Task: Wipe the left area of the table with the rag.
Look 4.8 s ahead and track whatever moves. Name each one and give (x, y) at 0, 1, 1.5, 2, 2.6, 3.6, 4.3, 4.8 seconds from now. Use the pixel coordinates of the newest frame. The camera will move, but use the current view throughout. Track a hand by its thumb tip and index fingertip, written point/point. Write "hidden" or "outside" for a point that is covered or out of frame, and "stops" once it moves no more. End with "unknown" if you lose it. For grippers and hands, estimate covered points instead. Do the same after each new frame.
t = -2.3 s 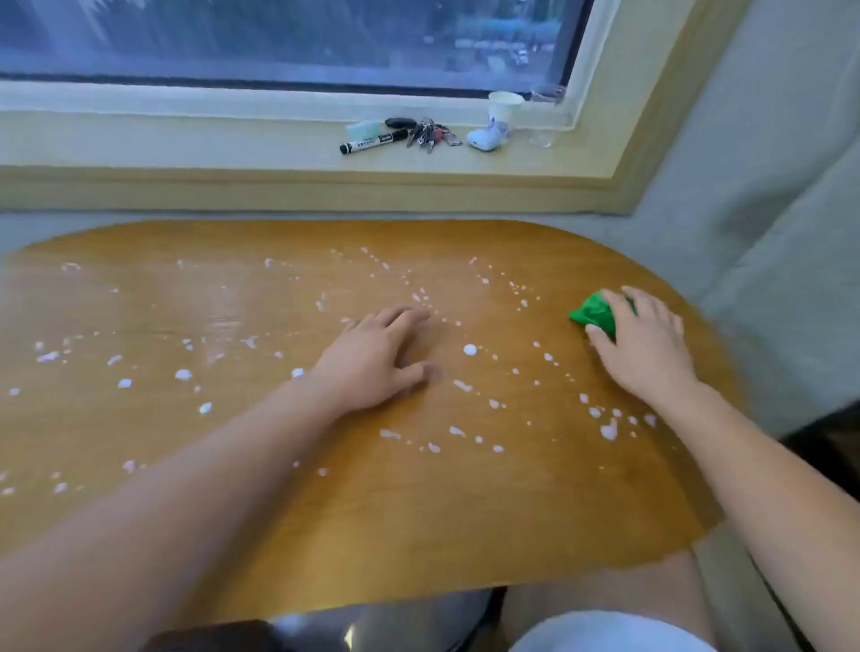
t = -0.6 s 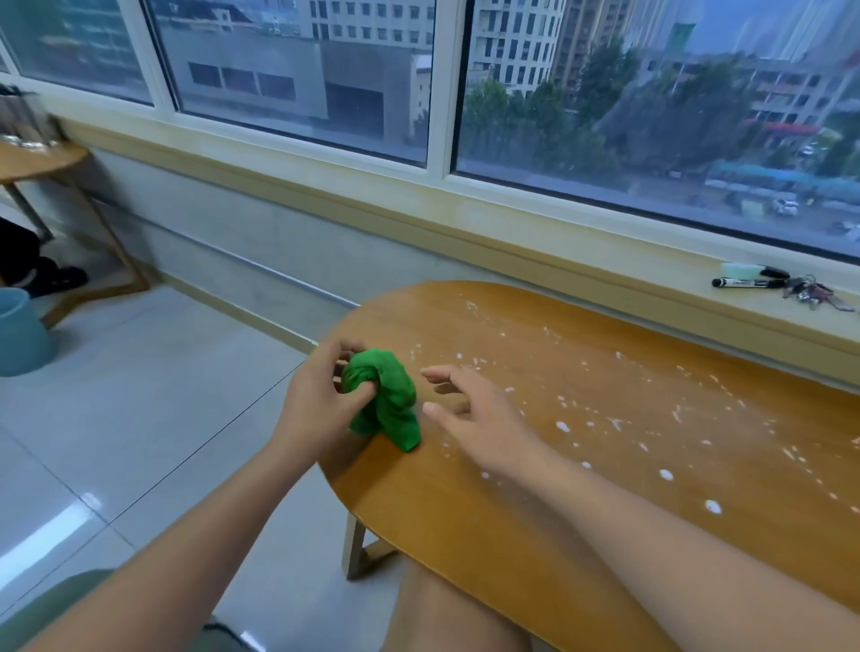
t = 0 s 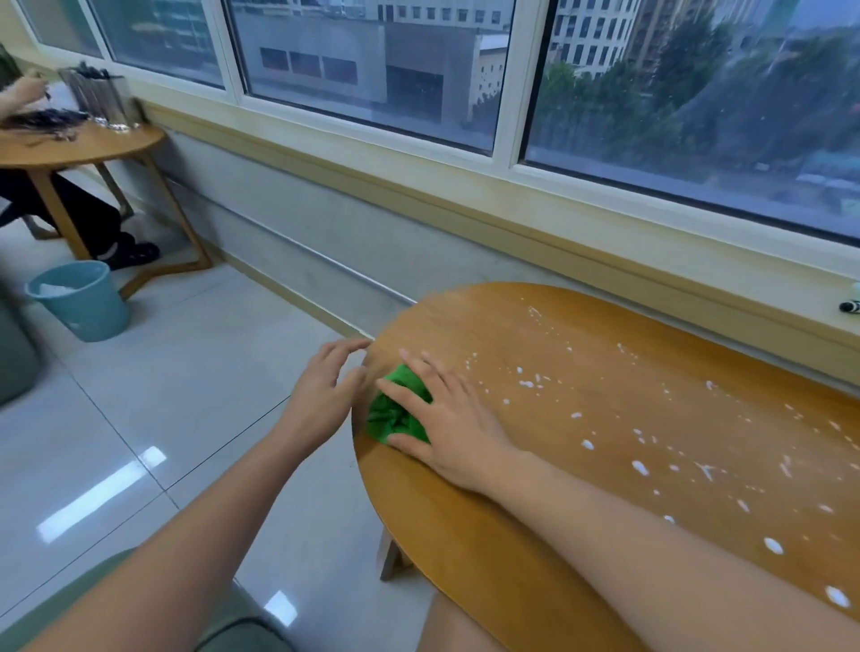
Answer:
green rag: (399, 406) (522, 293) (416, 398) (527, 359) (581, 329) (517, 425) (484, 535) (653, 488)
left hand: (360, 364)/(372, 343) (381, 358)/(374, 337) (384, 356)/(382, 341) (423, 358)/(422, 342) (424, 356)/(421, 339) (447, 373)/(443, 348) (476, 395)/(470, 372) (480, 398)/(474, 374)
right hand: (391, 431)/(384, 381) (525, 301)/(517, 286) (413, 416)/(400, 395) (530, 365)/(513, 355) (581, 331)/(572, 320) (524, 442)/(501, 420) (495, 569)/(466, 528) (665, 512)/(636, 472)

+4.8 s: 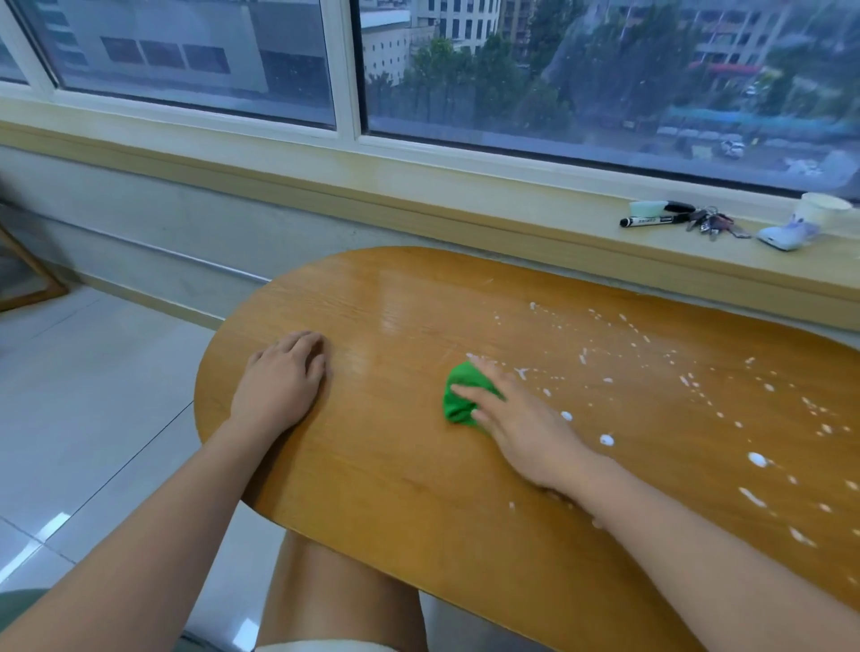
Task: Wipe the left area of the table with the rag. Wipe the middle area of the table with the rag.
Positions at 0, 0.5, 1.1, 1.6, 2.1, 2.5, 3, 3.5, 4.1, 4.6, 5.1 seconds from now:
green rag: (469, 393) (596, 350) (389, 443) (562, 323) (469, 334) (441, 344) (612, 293) (446, 287) (527, 272) (514, 343) (487, 538)
left hand: (321, 353)/(319, 334) (364, 373)/(360, 350) (369, 382)/(374, 360) (375, 384)/(377, 360) (377, 382)/(374, 359) (382, 379)/(379, 353) (397, 356)/(391, 331) (397, 356)/(393, 330) (398, 356)/(393, 331) (401, 359)/(395, 335) (409, 370)/(405, 349)
right hand: (477, 408)/(458, 383) (592, 362)/(586, 345) (396, 461)/(376, 433) (564, 337)/(552, 317) (468, 349)/(458, 327) (450, 357)/(430, 335) (613, 303)/(607, 287) (449, 298)/(442, 280) (532, 283)/(522, 268) (515, 359)/(500, 337) (503, 568)/(463, 533)

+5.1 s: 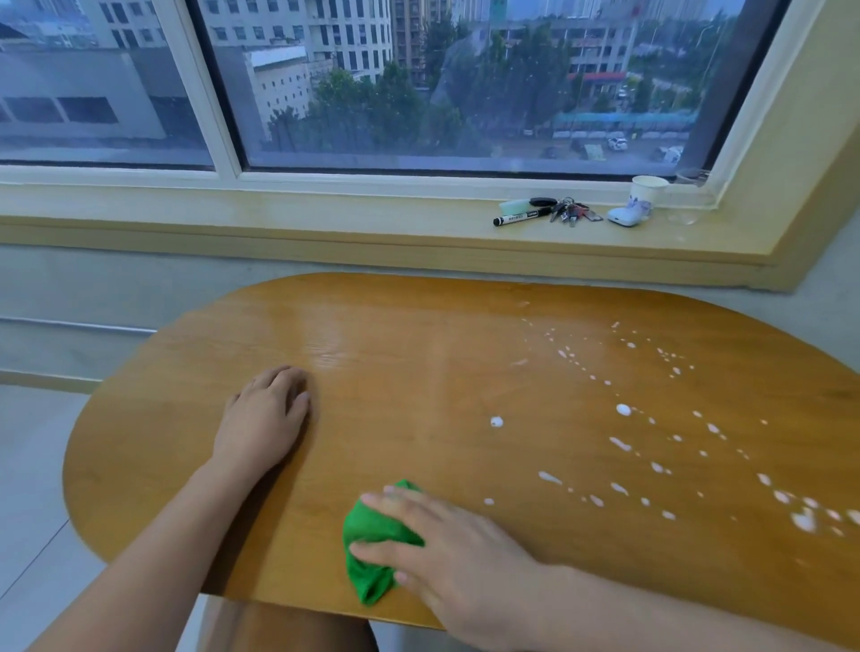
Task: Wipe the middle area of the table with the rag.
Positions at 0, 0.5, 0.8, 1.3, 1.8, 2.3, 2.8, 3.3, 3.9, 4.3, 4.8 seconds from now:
green rag: (382, 540) (510, 417) (640, 376) (568, 434) (639, 493) (802, 456) (659, 537) outside (600, 481) (726, 455) outside
left hand: (304, 395)/(300, 374) (408, 400)/(403, 372) (449, 396)/(447, 373) (452, 397)/(447, 374) (454, 398)/(450, 375) (465, 403)/(458, 379) (509, 421)/(502, 396) stops
right hand: (399, 565)/(358, 542) (522, 436)/(493, 413) (646, 392)/(624, 372) (567, 458)/(549, 423) (652, 518)/(619, 479) (797, 475)/(784, 443) (672, 569)/(636, 516) outside (611, 504)/(584, 461) (737, 480)/(708, 438) outside

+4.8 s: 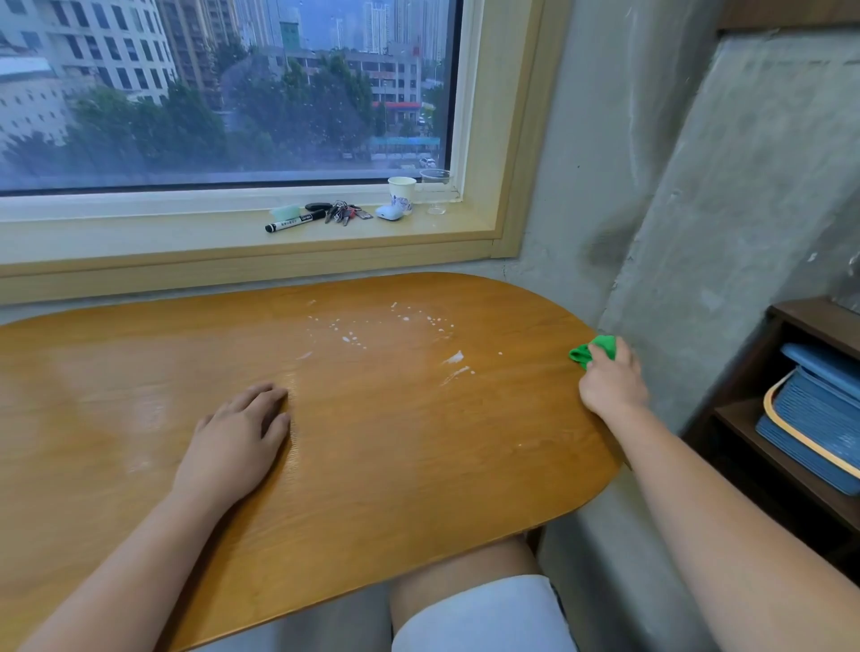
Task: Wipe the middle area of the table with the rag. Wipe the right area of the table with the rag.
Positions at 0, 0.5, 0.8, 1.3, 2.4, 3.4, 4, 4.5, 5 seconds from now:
green rag: (595, 351) (356, 383) (365, 387) (514, 312) (449, 297) (385, 296) (253, 324) (319, 292) (455, 281)
right hand: (594, 364)/(591, 346) (351, 400)/(339, 377) (375, 401)/(351, 383) (516, 321)/(510, 307) (451, 305)/(442, 293) (389, 305)/(377, 297) (264, 334)/(249, 322) (331, 297)/(313, 285) (460, 283)/(449, 270)

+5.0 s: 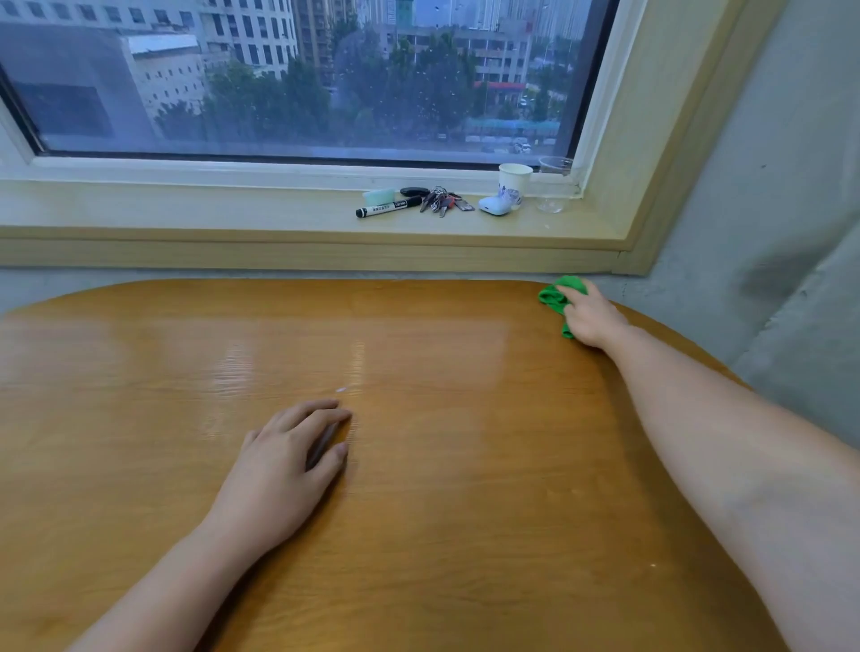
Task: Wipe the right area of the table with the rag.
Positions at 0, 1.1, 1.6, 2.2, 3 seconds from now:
green rag: (563, 298) (442, 348) (339, 396) (500, 508) (709, 463)
left hand: (343, 443)/(351, 411) (339, 448)/(346, 420) (316, 442)/(325, 417) (354, 461)/(363, 438) (364, 462)/(370, 439)
right hand: (570, 302)/(557, 283) (450, 368)/(435, 338) (357, 416)/(322, 389) (524, 540)/(482, 489) (740, 496)/(695, 448)

